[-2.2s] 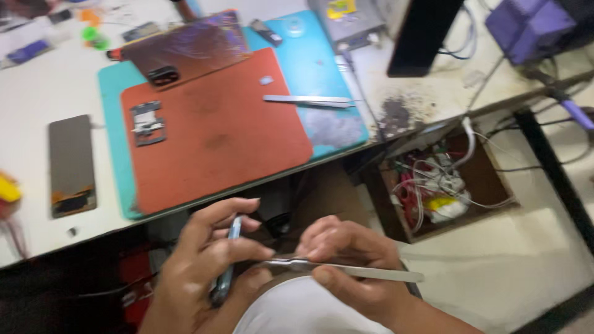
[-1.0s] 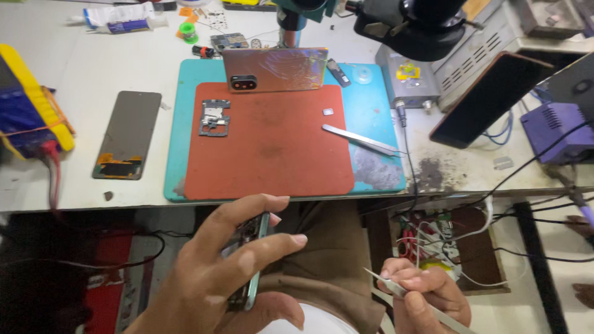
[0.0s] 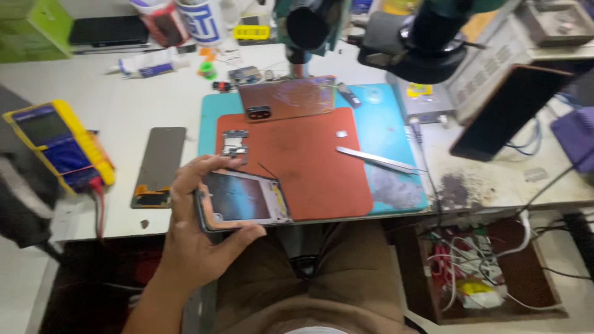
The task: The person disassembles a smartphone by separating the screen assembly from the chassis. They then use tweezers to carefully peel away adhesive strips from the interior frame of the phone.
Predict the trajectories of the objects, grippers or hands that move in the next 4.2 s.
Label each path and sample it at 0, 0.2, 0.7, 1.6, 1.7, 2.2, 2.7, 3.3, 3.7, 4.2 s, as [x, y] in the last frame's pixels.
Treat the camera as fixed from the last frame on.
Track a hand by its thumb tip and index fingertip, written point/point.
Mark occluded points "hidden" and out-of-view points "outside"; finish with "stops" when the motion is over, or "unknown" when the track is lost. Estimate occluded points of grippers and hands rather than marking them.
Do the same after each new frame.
smartphone chassis frame: [243, 198] [226, 220] [232, 231] [252, 202] [254, 204] [249, 216] [246, 215] [244, 215] [246, 215] [242, 218]
straight metal tweezers: [527, 309] [488, 299] [417, 281] [395, 254] [388, 256] [349, 280] [350, 288] [335, 275] [345, 280] [337, 276]
left hand: [251, 234]/[194, 169] [251, 255]/[165, 187] [253, 264]/[176, 225] [284, 231]/[283, 243] [292, 248]/[288, 247] [275, 246]/[275, 250] [266, 245]/[271, 250] stops
right hand: outside/[572, 263] [528, 265]/[506, 259] [415, 285]/[408, 265] [383, 255]/[382, 237] [378, 257]/[376, 237] [355, 288]/[340, 268] [355, 290]/[345, 280] [332, 270]/[331, 267] [344, 273]/[339, 266] [345, 280]/[339, 268]

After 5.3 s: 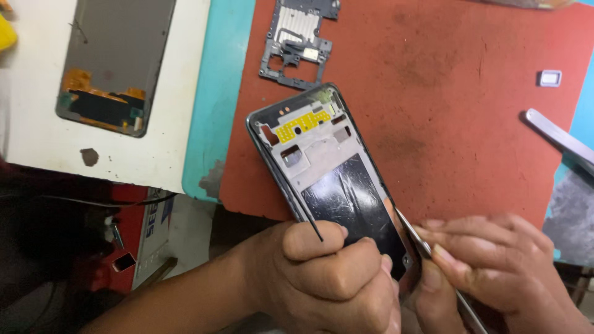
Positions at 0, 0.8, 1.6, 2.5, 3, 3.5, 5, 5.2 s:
smartphone chassis frame: [334, 190] [332, 212] [332, 212] [326, 215] [319, 211] [327, 213] stops
straight metal tweezers: [442, 269] [442, 288] [425, 266] [431, 277] [429, 273] [432, 276] [431, 276] [429, 273]
left hand: [367, 287]/[369, 295] [362, 294]/[374, 318] [365, 291]/[377, 309] [354, 298]/[366, 316] [353, 294]/[366, 313] [350, 295]/[362, 319] [359, 297]/[367, 316] [359, 295]/[362, 315]
right hand: [413, 251]/[419, 243] [404, 265]/[419, 251] [408, 256]/[431, 264] [413, 273]/[428, 263] [407, 250]/[430, 256] [403, 253]/[428, 262] [401, 247]/[425, 262] [399, 240]/[419, 250]

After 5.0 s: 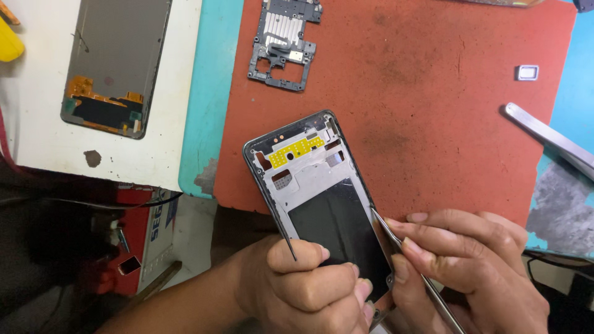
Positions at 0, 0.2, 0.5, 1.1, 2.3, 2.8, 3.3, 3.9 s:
smartphone chassis frame: [321, 213] [320, 212] [324, 209] [325, 208] [335, 207] [330, 205] [333, 214] [324, 205]
straight metal tweezers: [420, 273] [417, 269] [436, 271] [426, 269] [417, 273] [412, 256] [441, 275] [407, 267]
left hand: [352, 292]/[359, 311] [352, 290]/[354, 310] [358, 297]/[357, 313] [353, 291]/[359, 309] [355, 281]/[361, 305] [343, 287]/[341, 310] [353, 304]/[346, 316] [342, 286]/[343, 312]
right hand: [393, 245]/[414, 259] [390, 238]/[408, 248] [406, 249]/[429, 243] [399, 253]/[413, 251] [367, 227]/[379, 221] [385, 226]/[395, 219] [406, 252]/[429, 237] [379, 245]/[394, 241]

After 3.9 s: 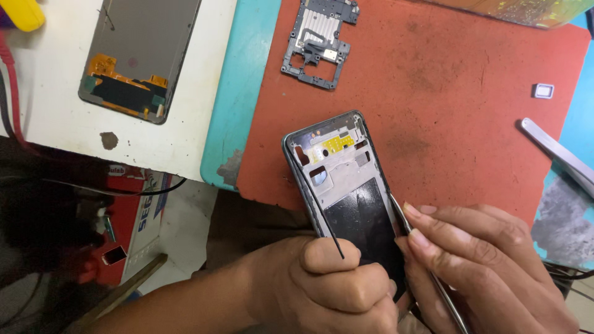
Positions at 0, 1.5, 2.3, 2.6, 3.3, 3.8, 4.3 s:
smartphone chassis frame: [348, 204] [376, 243] [325, 294] [287, 217] [352, 286] [352, 285] [357, 272]
straight metal tweezers: [430, 269] [447, 290] outside outside outside [558, 263] [464, 292]
left hand: [363, 284]/[363, 310] outside outside/[327, 253] [267, 308]/[285, 221] [300, 329]/[363, 252] outside/[386, 281] [361, 307]/[395, 279]
right hand: [401, 247]/[419, 242] [444, 312]/[458, 295] outside outside/[476, 330] outside [537, 266]/[545, 254] [445, 283]/[465, 270]

